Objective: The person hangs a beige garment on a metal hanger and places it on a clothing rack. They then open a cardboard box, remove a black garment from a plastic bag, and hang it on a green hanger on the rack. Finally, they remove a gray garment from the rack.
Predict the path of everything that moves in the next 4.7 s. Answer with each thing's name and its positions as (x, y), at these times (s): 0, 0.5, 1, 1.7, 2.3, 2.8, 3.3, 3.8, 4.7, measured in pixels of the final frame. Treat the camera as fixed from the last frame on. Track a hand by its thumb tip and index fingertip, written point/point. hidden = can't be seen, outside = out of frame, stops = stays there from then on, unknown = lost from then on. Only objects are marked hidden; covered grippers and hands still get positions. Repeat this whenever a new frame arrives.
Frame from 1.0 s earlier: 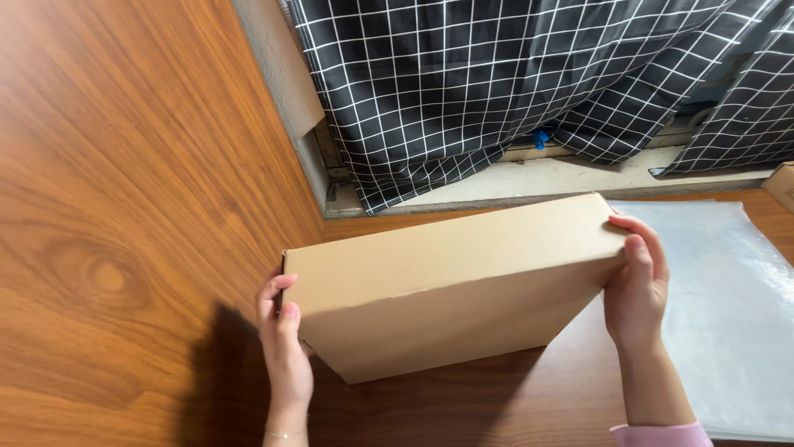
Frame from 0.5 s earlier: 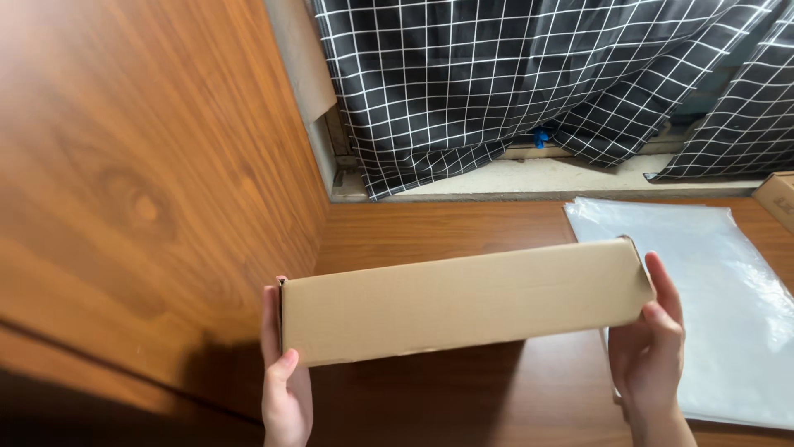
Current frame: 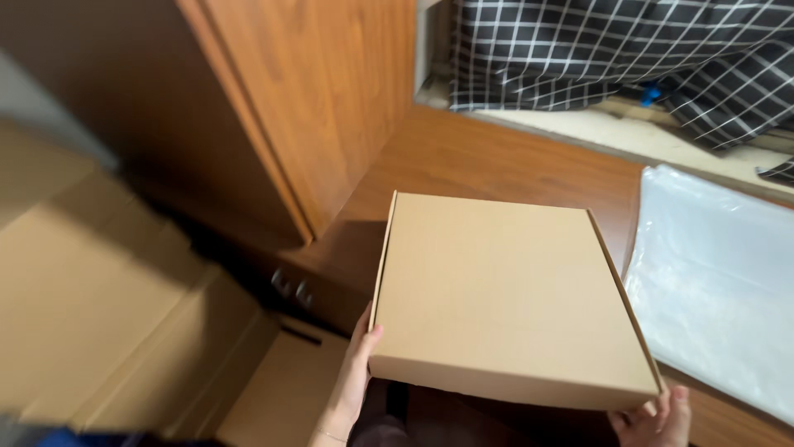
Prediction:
flat brown cardboard box: (506, 296) (395, 343) (35, 391) outside outside outside outside hidden hidden
left hand: (379, 325)/(376, 299) outside/(218, 444) outside outside outside outside (249, 394)/(250, 391) (514, 370)/(525, 365) (676, 308)/(691, 317)
right hand: (681, 388)/(647, 371) (553, 403)/(538, 375) (285, 357)/(279, 308) (167, 170)/(205, 167) (192, 231)/(220, 207) (439, 377)/(437, 363) outside outside outside

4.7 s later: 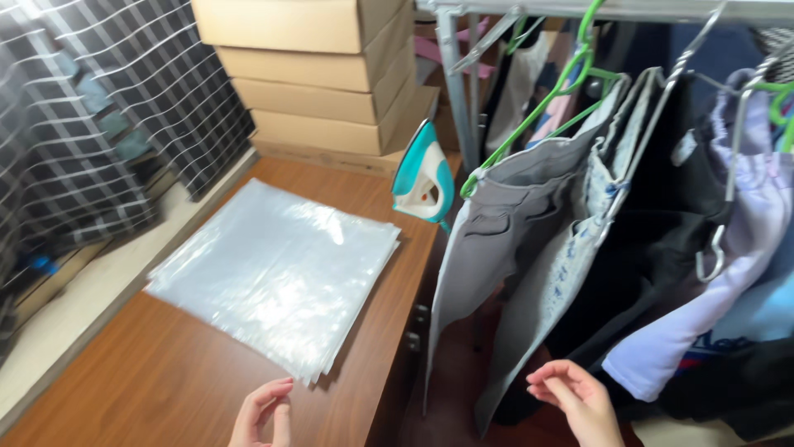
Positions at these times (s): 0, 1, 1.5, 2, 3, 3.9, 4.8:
gray pants: (499, 230) (497, 272) (469, 304) (451, 314) (445, 378) outside outside
green plastic hanger: (548, 109) (535, 111) (523, 212) (581, 145) (547, 167) stops
left hand: (280, 400)/(291, 389) (495, 202)/(495, 217) (469, 247)/(457, 265) (469, 239)/(441, 252) (437, 382)/(380, 414) outside outside
right hand: (548, 374)/(538, 377) (527, 116)/(523, 101) (512, 176)/(495, 182) (591, 115)/(575, 104) (490, 312)/(464, 287) (435, 373)/(457, 356) outside

